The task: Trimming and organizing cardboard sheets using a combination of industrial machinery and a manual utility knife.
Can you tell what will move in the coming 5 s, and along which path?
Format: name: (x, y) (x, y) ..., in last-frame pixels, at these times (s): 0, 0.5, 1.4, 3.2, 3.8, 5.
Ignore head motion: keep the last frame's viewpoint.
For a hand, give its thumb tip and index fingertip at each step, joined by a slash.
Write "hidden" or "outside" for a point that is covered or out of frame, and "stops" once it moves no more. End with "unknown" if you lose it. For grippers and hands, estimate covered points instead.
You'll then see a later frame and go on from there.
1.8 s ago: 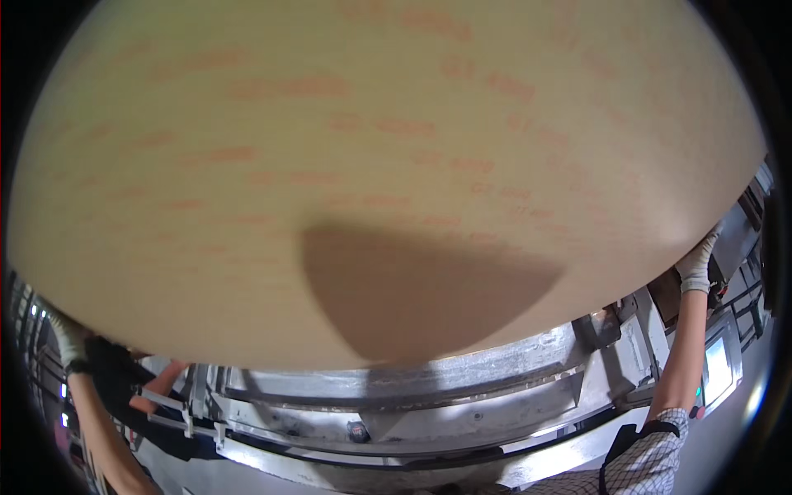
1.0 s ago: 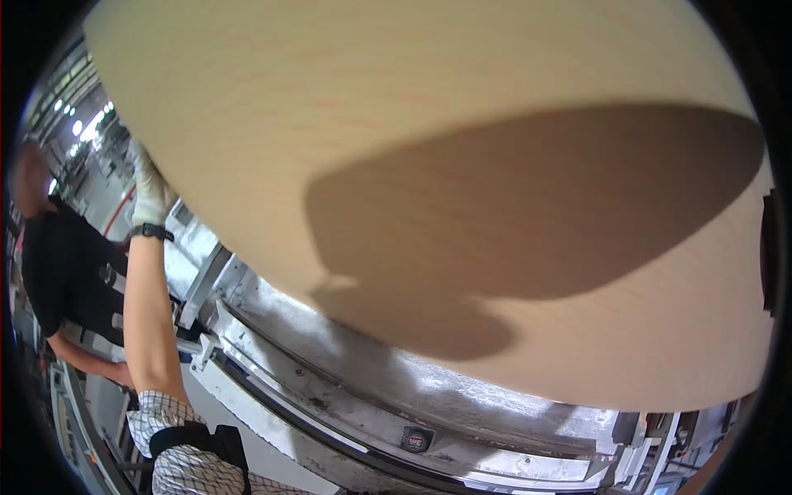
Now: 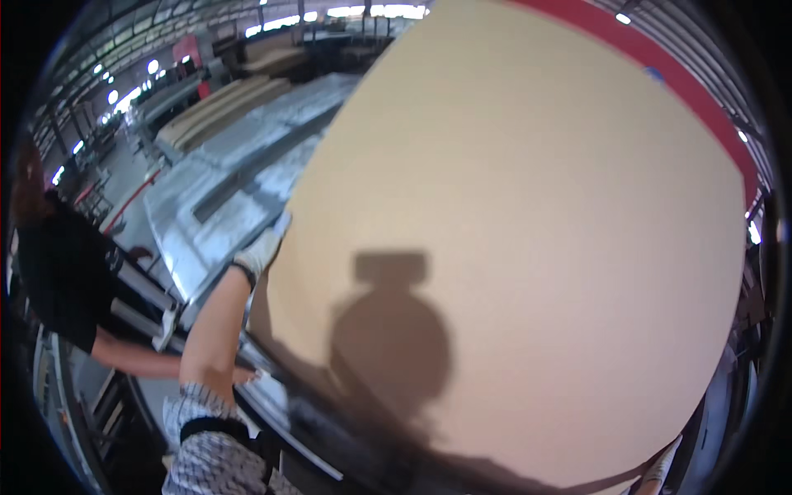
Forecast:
stack of large cardboard sheets: (507, 247) (501, 289) (565, 356) (588, 382) (587, 396) hidden
left hand: (289, 216)/(289, 214) (317, 245)/(306, 260) (412, 333)/(422, 302) (518, 454)/(522, 433) (510, 455)/(507, 421) (306, 438)/(297, 435)
right hand: (667, 429)/(664, 425) (654, 439)/(658, 433) (604, 494)/outside unknown

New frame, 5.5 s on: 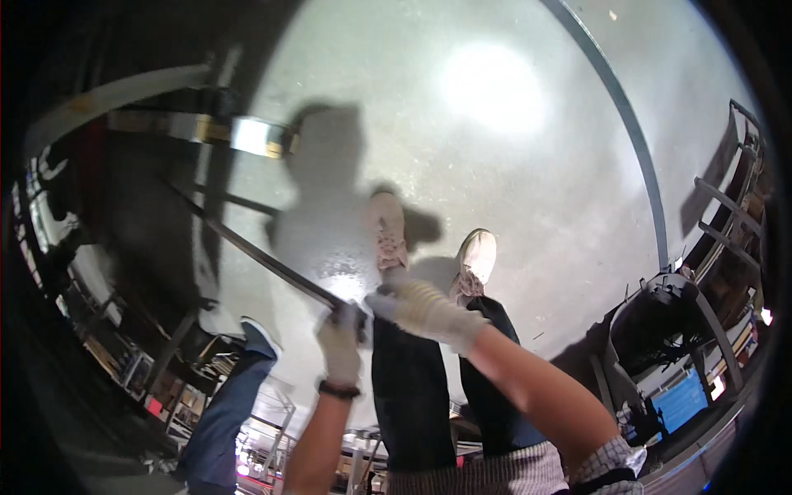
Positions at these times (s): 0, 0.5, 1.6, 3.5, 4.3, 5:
long flat metal bar: (266, 260) (467, 340) hidden (543, 373) hidden hidden
left hand: (354, 303)/(362, 318) (529, 363)/(518, 375) unknown
right hand: (376, 304)/(384, 299) outside unknown

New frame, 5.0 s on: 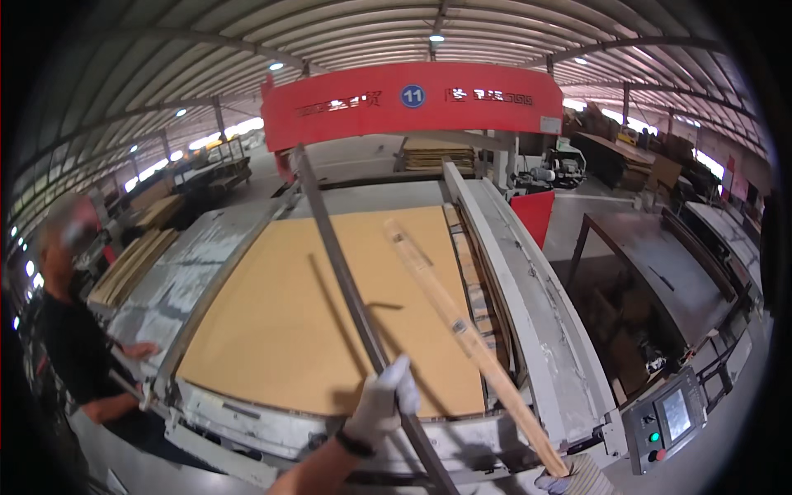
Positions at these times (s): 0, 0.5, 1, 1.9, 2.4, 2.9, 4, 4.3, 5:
long flat metal bar: (365, 328) (424, 282) (434, 316) (434, 308) stops
wooden stick with metal hook: (470, 340) (568, 287) (499, 261) (404, 244) (429, 266) (437, 281) hidden hidden (254, 446)
left hand: (405, 363)/(397, 390) (435, 254)/(430, 260) (443, 281)/(436, 286) (350, 323)/(342, 301) (350, 324)/(339, 303) (351, 333)/(341, 312) (391, 351)/(385, 337) (356, 350)/(344, 338) (301, 447)/(313, 447)
right hand: (542, 481)/(542, 477) (564, 402)/(569, 408) (482, 327)/(489, 332) (391, 257)/(388, 271) (391, 277)/(388, 296) (394, 291)/(394, 310) (639, 463)/(653, 451) (660, 451)/(676, 440) outside

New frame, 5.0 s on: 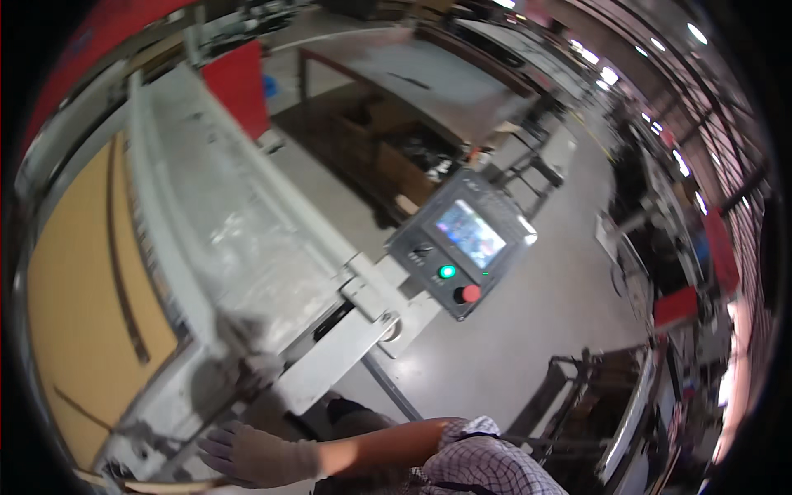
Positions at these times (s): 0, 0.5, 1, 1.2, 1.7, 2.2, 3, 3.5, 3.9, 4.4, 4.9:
wooden stick with metal hook: (124, 485) (357, 473) (383, 341) (384, 325) hidden hidden (372, 364) stops
left hand: (103, 473)/(112, 465) outside outside outside outside unknown
right hand: (230, 466)/(211, 453) (376, 481)/(375, 475) (399, 349)/(400, 343) (401, 345)/(402, 336) outside (263, 491)/(260, 486) outside (170, 444)/(175, 438) (100, 329)/(105, 322) (93, 280)/(94, 271) (80, 277)/(83, 270)

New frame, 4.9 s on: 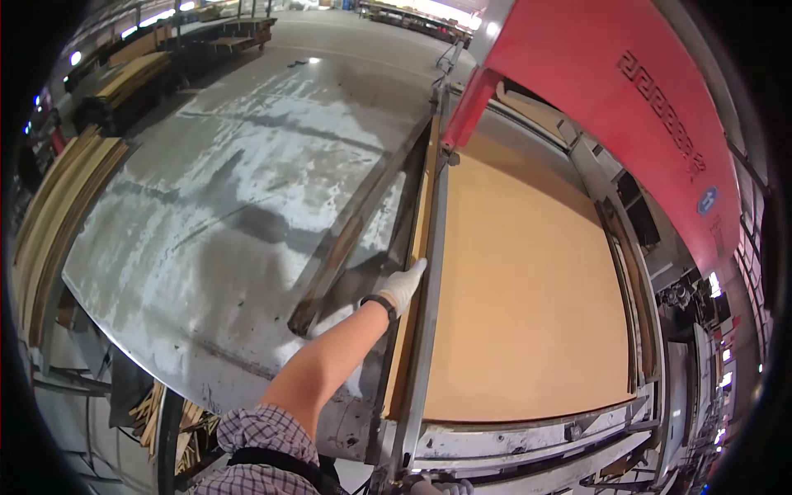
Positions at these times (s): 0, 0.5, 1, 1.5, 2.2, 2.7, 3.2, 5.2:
square metal tube: (359, 217) (359, 217) (359, 217) (359, 217) (359, 217) (375, 268) (268, 357) hidden
bundle of cardboard offcut strips: (417, 247) (415, 257) (355, 285) (220, 437) outside outside outside hidden
left hand: (423, 257)/(407, 277) (428, 278)/(419, 280) (340, 403)/(356, 401) outside (291, 338)/(286, 296) (380, 369)/(378, 332) outside unknown
right hand: (419, 460)/(429, 449) (418, 472)/(429, 462) (433, 494)/(442, 484) outside (338, 487)/(391, 465) (369, 423)/(418, 402) outside (39, 348)/(43, 345)

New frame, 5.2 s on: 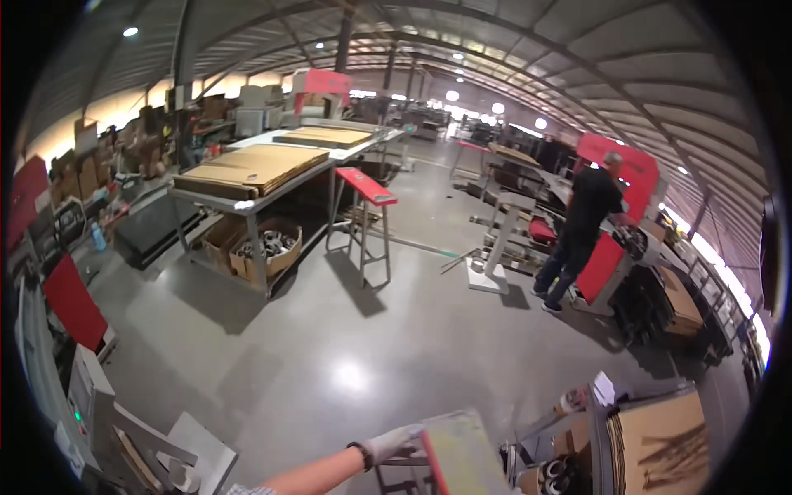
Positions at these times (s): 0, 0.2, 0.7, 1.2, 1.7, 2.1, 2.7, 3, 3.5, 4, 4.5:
long-bladed knife: hidden hidden hidden hidden (220, 193) (220, 193) (221, 187) (263, 183) (321, 175) (334, 183) (357, 184)
left hand: (403, 430)/(409, 431) (408, 355)/(410, 355) (265, 334)/(269, 343) (269, 231)/(266, 236) (239, 198)/(233, 200) (217, 210)/(213, 212) (228, 191)/(228, 194) (242, 183)/(239, 185) (274, 175)/(269, 172) (285, 176)/(279, 170) (296, 168)/(290, 162)
right hand: outside/(508, 494) (555, 472)/(565, 472) (395, 264)/(393, 261) (303, 212)/(301, 212) (250, 192)/(247, 191) (251, 183)/(248, 180) (244, 186)/(242, 183) (267, 186)/(267, 188) (319, 184)/(320, 185) (330, 188)/(334, 189) (358, 188)/(363, 189)

